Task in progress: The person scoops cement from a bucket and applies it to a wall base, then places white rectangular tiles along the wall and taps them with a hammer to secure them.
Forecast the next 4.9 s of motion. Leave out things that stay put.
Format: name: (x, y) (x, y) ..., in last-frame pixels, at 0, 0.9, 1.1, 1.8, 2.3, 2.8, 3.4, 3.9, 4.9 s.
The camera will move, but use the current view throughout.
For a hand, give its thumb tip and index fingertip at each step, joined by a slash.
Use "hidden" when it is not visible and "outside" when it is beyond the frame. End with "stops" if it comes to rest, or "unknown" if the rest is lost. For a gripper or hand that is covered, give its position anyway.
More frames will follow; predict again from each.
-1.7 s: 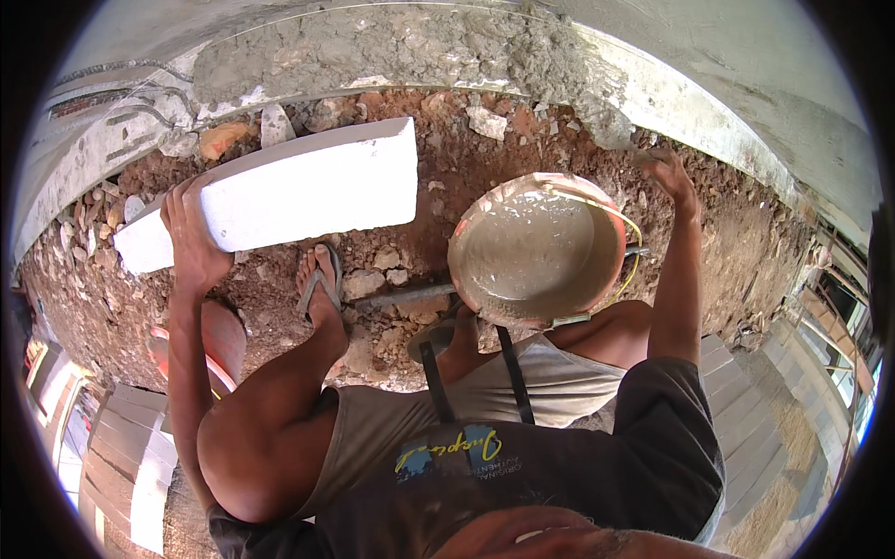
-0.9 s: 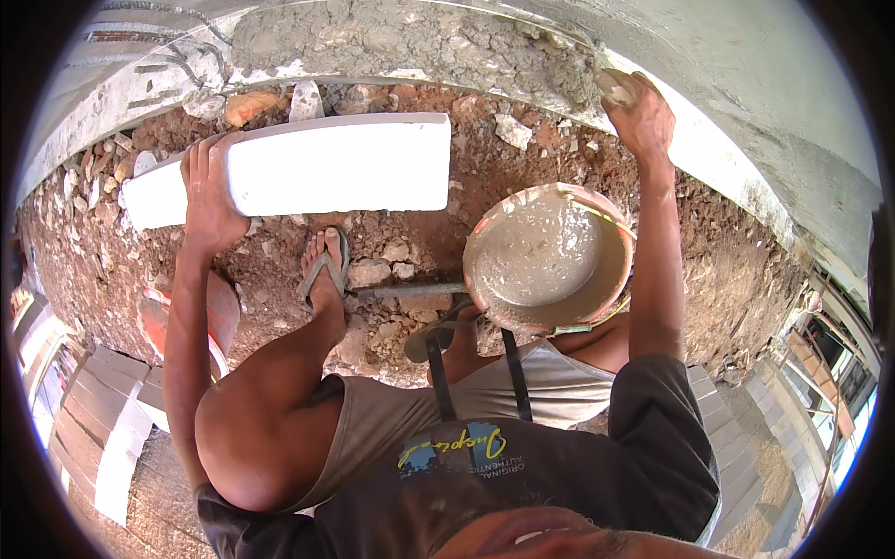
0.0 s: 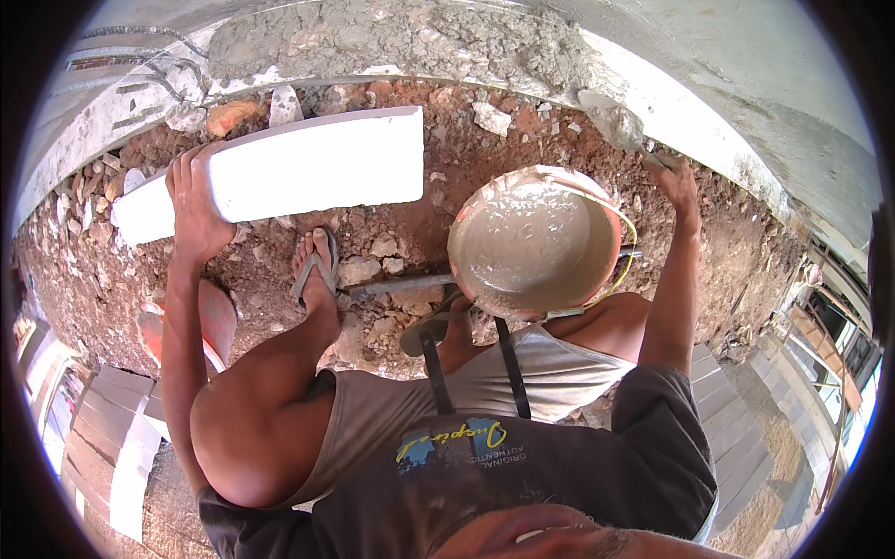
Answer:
trowel with wooden handle: (624, 131) (493, 35) (494, 22) (519, 32) (442, 101) (237, 255) (241, 282) (255, 244) (259, 230)
red bucket of thick dark mortar: (193, 327) (193, 327) (193, 327) (193, 327) (194, 336) (212, 302) (218, 297) (221, 297) (207, 300)
left hand: (228, 189)/(217, 141) (234, 191)/(220, 136) (233, 193)/(222, 135) (224, 212)/(192, 158) (200, 372)/(191, 365) (194, 331)/(177, 317) (209, 316)/(194, 296) (210, 316)/(196, 299) (186, 339)/(165, 309)
right hand: (647, 153)/(648, 149) (505, 70)/(509, 42) (502, 53)/(519, 33) (543, 80)/(556, 71) (503, 209)/(492, 182) (275, 277)/(277, 243) (258, 296)/(292, 283) (278, 252)/(287, 222) (293, 248)/(320, 220)

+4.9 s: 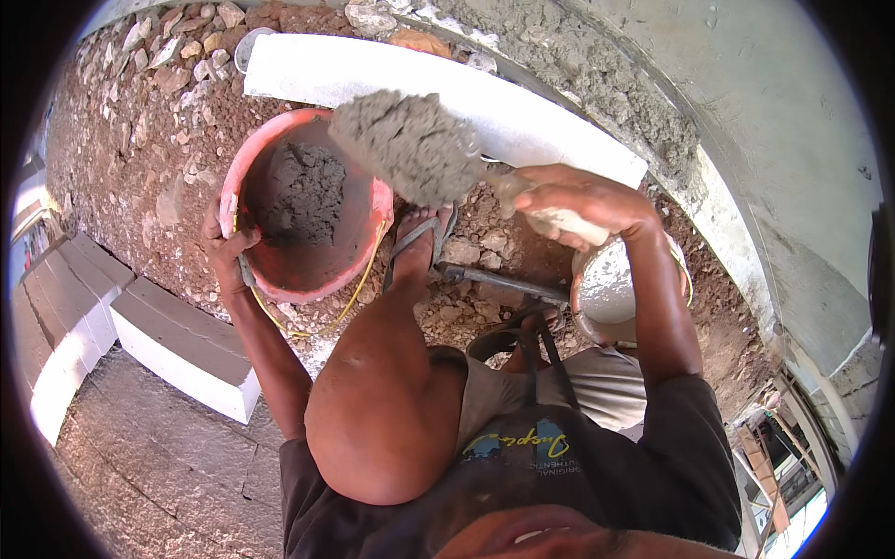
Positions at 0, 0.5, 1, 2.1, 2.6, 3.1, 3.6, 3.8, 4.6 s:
trowel with wooden handle: (454, 165) (557, 16) (588, 56) (357, 182) (376, 227) (359, 235) (354, 234) (490, 127) (618, 88)
red bucket of thick dark mortar: (308, 205) (310, 205) (309, 204) (340, 205) (346, 206) (327, 207) (308, 203) (307, 203) (299, 203)
left hand: (249, 237)/(235, 191) (257, 236)/(241, 190) (252, 235)/(235, 191) (310, 239)/(287, 225) (322, 238)/(309, 207) (287, 240)/(271, 214) (260, 240)/(237, 205) (251, 242)/(230, 207) (256, 295)/(232, 266)
right hand: (515, 202)/(510, 190) (562, 47)/(577, 37) (602, 66)/(614, 92) (392, 216)/(388, 190) (376, 233)/(404, 235) (384, 243)/(392, 231) (397, 251)/(396, 234) (546, 176)/(536, 153) (633, 108)/(636, 114)

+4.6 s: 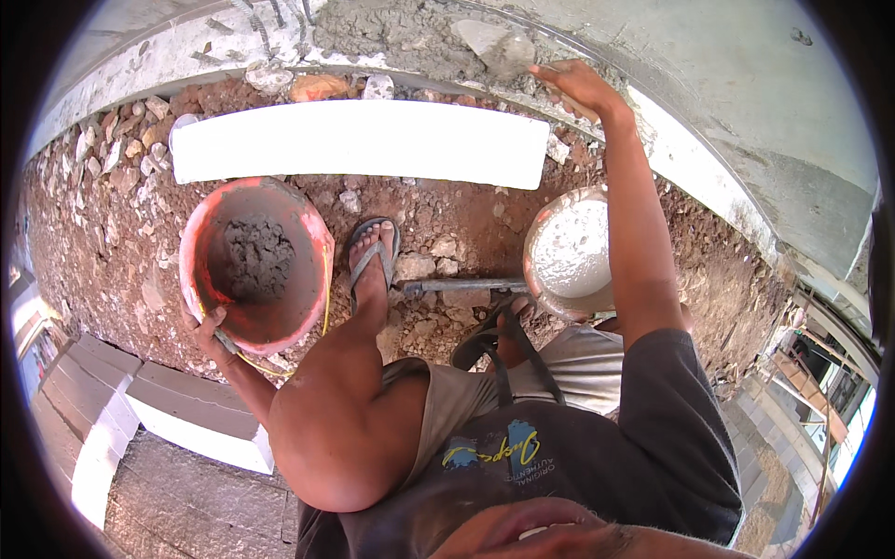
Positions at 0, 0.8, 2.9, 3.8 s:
trowel with wooden handle: (515, 59) (327, 211) (656, 136) (697, 298)
red bucket of thick dark mortar: (257, 263) (275, 261) (209, 305) (212, 317)
left hand: (236, 354)/(212, 333) (249, 316)/(229, 284) (309, 369)/(299, 353) (178, 293)/(153, 277)
right hand: (533, 73)/(545, 78) (374, 243)/(385, 216) (658, 181)/(666, 160) (695, 352)/(689, 343)

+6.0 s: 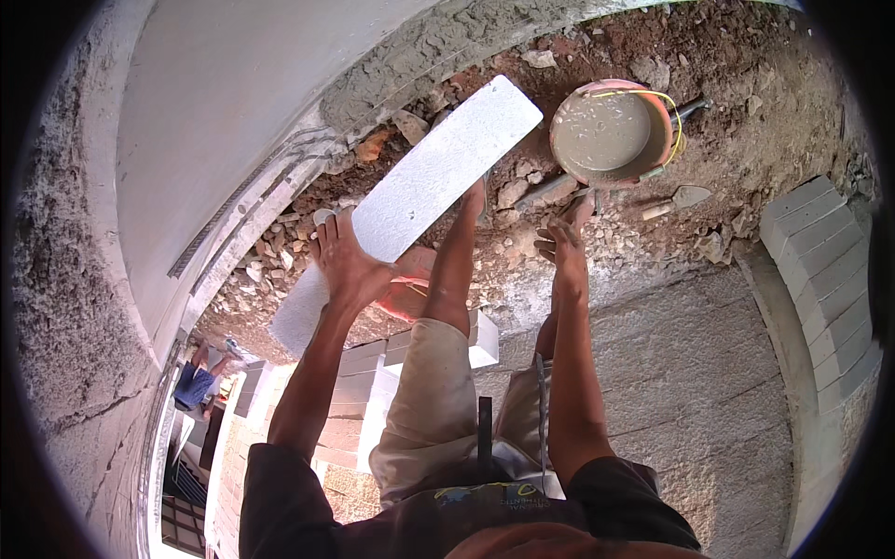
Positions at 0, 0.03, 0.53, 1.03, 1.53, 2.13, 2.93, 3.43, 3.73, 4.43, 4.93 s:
white rectangular block: (406, 203) (404, 206) (384, 59) (402, 34) (380, 60) (356, 69) (363, 81) (363, 81) (363, 81) (363, 81) (412, 34)
left hand: (393, 258)/(356, 199) (387, 269)/(348, 207) (389, 138)/(330, 48) (422, 60)/outside (412, 73)/(382, 13) (388, 73)/(354, 27) (399, 249)/(391, 246) (534, 368)/(533, 371) (505, 187)/(494, 187) (405, 64)/(389, 40) (314, 99)/(294, 85)
right hand: (555, 218)/(552, 212) (555, 219)/(550, 213) (598, 267)/(593, 260) (586, 331)/(579, 329) (590, 339)/(584, 337) (662, 331)/(651, 324) (625, 244)/(620, 242) (546, 270)/(547, 275) (655, 237)/(647, 231) (741, 116)/(737, 105) outside

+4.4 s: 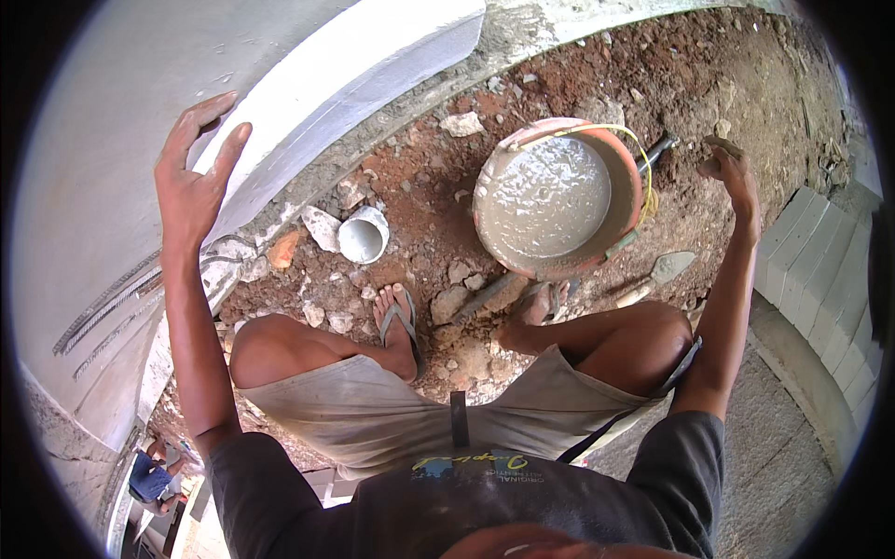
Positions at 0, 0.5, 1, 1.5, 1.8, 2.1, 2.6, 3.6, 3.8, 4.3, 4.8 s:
white rectangular block: (336, 101) (298, 114) (304, 116) (331, 84) (324, 96) (317, 109) stops
left hand: (248, 129)/(235, 102) (200, 190)/(186, 172) (202, 198)/(192, 185) (233, 213)/(205, 161) (231, 222)/(206, 170) (222, 223)/(200, 172) (220, 191)/(202, 168) (267, 149)/(246, 113) (237, 171)/(218, 141) (214, 184)/(199, 167) (223, 189)/(206, 163)
right hand: (716, 142)/(708, 133) outside outside outside outside outside outside (318, 12)/(337, 25) (286, 16)/(291, 22) (167, 157)/(196, 156) (203, 128)/(230, 128)

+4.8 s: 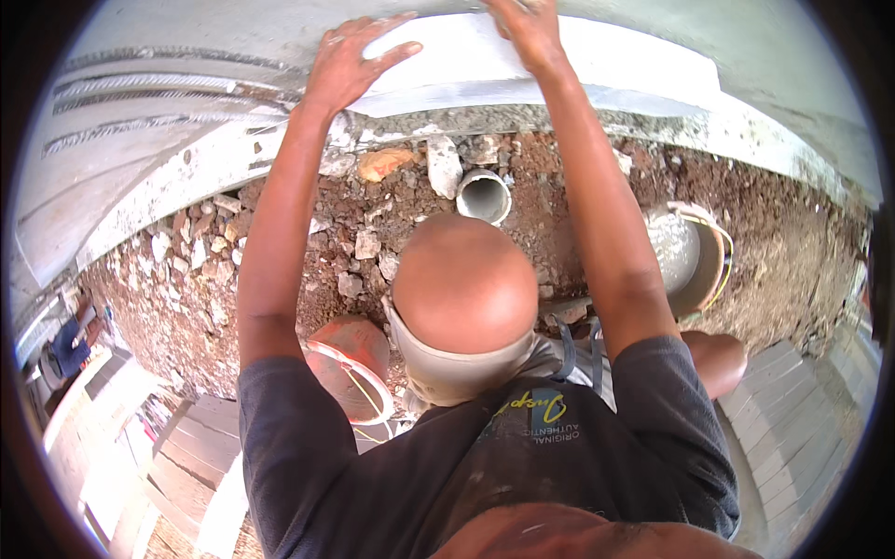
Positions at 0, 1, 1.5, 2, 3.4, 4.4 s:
left hand: (415, 57)/(402, 19) (495, 37)/(494, 5) (628, 160)/(611, 128) (615, 401)/(592, 355) (859, 327)/(855, 320) (854, 340)/(852, 334)
right hand: outside/(501, 16) (696, 101)/(696, 116) (706, 430)/(700, 430) (551, 525)/(542, 522) unknown

